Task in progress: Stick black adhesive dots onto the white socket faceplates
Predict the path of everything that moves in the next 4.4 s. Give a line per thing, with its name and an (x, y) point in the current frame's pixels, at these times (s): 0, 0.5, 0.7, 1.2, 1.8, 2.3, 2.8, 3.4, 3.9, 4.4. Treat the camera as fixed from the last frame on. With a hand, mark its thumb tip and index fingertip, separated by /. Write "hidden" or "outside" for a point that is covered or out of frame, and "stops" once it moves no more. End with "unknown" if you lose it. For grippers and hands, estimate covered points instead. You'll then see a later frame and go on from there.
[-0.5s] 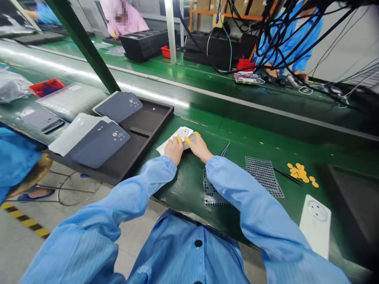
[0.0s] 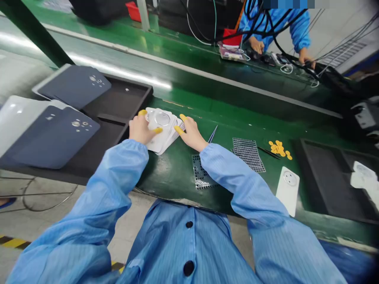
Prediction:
white faceplate: (156, 129) (134, 127) (176, 180) (188, 180) (188, 179) (191, 180) (178, 178) (189, 183) (189, 186) (179, 179)
clear sheet of black adhesive dots: (203, 172) (210, 167) (213, 168) (212, 171) (209, 175) (209, 177) (208, 167) stops
left hand: (160, 130)/(148, 117) (144, 138)/(131, 115) (180, 170)/(179, 165) (199, 173)/(196, 173) (197, 174)/(195, 173) (195, 178)/(197, 173) (182, 176)/(174, 156) (187, 185)/(183, 161) (190, 184)/(180, 160) (187, 169)/(185, 167)
right hand: (177, 131)/(179, 121) (206, 178)/(204, 169) (208, 183)/(209, 169) (202, 185)/(198, 175) (203, 188)/(198, 180) (201, 174)/(197, 171) (207, 166)/(205, 165) (195, 191)/(191, 175) (194, 189)/(189, 171) (204, 179)/(200, 168)

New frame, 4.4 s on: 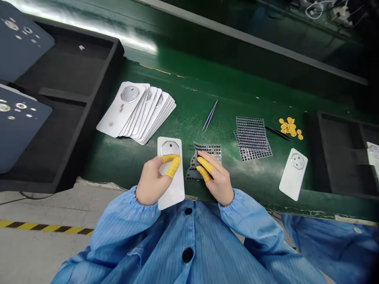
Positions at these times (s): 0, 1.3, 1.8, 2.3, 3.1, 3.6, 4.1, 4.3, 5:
white faceplate: (171, 173) (175, 175) (188, 182) (195, 183) (272, 179) (301, 178) (305, 184) stops
white faceplate: (122, 108) (122, 108) (122, 108) (122, 108) (117, 100) (120, 102) (150, 140) (167, 160) (185, 178)
clear sheet of black adhesive dots: (205, 161) (214, 156) (214, 156) (214, 156) (214, 156) (214, 156) (207, 160) (204, 161) (203, 169)
left hand: (178, 161)/(178, 157) (182, 180)/(139, 143) unknown
right hand: (201, 170)/(195, 159) (196, 165)/(192, 162) (194, 188)/(184, 170) (198, 185)/(189, 166) unknown

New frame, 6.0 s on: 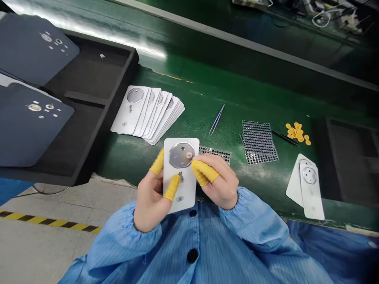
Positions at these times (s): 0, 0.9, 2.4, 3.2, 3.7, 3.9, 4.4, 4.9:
white faceplate: (180, 174) (187, 181) (171, 178) (192, 185) (193, 187) (174, 173) (192, 183) (194, 193)
clear sheet of black adhesive dots: (215, 159) (215, 159) (212, 167) (219, 165) (213, 168) (211, 163) stops
left hand: (181, 179)/(163, 148) (190, 186)/(178, 156) (175, 163)/(169, 157) (203, 177)/(203, 169) (196, 175)/(200, 169) (175, 163)/(167, 143) (186, 185)/(190, 172) (190, 188)/(195, 170)
right hand: (199, 170)/(195, 164) (192, 186)/(187, 169) (202, 181)/(203, 163) (214, 179)/(208, 171) (207, 168)/(203, 166) (213, 162)/(209, 161) (198, 189)/(190, 175) (195, 189)/(189, 170)

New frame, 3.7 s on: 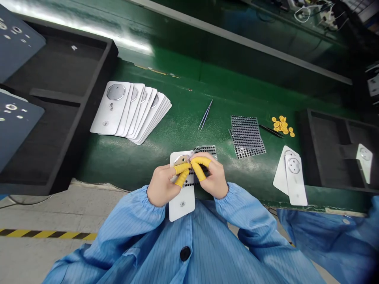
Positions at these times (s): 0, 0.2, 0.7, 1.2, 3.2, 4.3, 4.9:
white faceplate: (182, 185) (159, 172) (177, 182) (180, 190) (291, 172) stops
white faceplate: (110, 107) (110, 107) (110, 107) (110, 107) (139, 148) (155, 166) (175, 184)
clear sheet of black adhesive dots: (201, 164) (199, 160) (199, 160) (199, 160) (200, 157) (200, 160) (204, 156)
left hand: (185, 173)/(189, 166) (161, 162)/(152, 142) (173, 184)/(175, 170) (177, 186)/(182, 168) (143, 146)/(124, 114) (162, 163)/(161, 153) (180, 184)/(163, 152)
right hand: (196, 165)/(191, 163) (202, 158)/(197, 157) (184, 187)/(174, 173) (182, 187)/(174, 168) (198, 167)/(190, 162) (197, 160)/(193, 159) (185, 185)/(175, 170)

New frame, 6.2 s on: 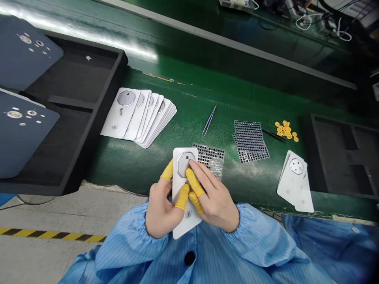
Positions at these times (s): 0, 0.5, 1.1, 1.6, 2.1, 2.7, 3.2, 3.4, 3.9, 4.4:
white faceplate: (187, 191) (189, 186) (187, 184) (183, 183) (168, 166) (170, 161) stops
blue tweezers: (210, 120) (210, 120) (210, 120) (210, 120) (209, 121) (186, 160) (183, 160) (185, 162) (186, 154) (194, 152)
left hand: (191, 189)/(176, 157) (195, 180)/(187, 159) (195, 185)/(191, 178) (191, 182)/(188, 180) (164, 159)/(158, 142) (166, 173)/(166, 174) (166, 173)/(168, 169) (166, 172)/(168, 174) (168, 173)/(168, 170) (167, 175)/(168, 173)
right hand: (193, 193)/(187, 174) (204, 177)/(209, 159) (200, 180)/(205, 166) (196, 181)/(200, 168) (213, 115)/(220, 115) (197, 171)/(187, 175) (197, 168)/(184, 171) (198, 168)/(187, 172) (195, 161)/(182, 159) (196, 154)/(186, 149)

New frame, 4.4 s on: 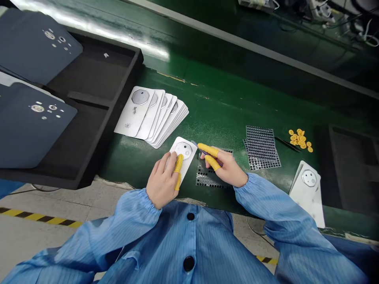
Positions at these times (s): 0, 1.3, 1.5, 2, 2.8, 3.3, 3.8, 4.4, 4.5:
white faceplate: (179, 163) (165, 189) (184, 190) (200, 188) (193, 190) (200, 194) (202, 199) (204, 205) (204, 206)
clear sheet of black adhesive dots: (214, 168) (213, 173) (216, 171) (222, 177) (224, 165) stops
blue tweezers: (206, 157) (234, 129) stops
left hand: (175, 176)/(176, 174) (171, 191)/(160, 162) (188, 192)/(195, 186) (205, 185)/(211, 179) (192, 194)/(171, 157) (197, 207)/(190, 172) (206, 201)/(202, 175) (209, 192)/(208, 189) (209, 195)/(208, 195)
right hand: (207, 159)/(197, 153) (221, 188)/(212, 180) (224, 190)/(213, 182) (216, 188)/(207, 183) (218, 178)/(214, 172) (208, 201)/(201, 189) (208, 197)/(201, 176) (218, 189)/(230, 166) (217, 190)/(228, 167)

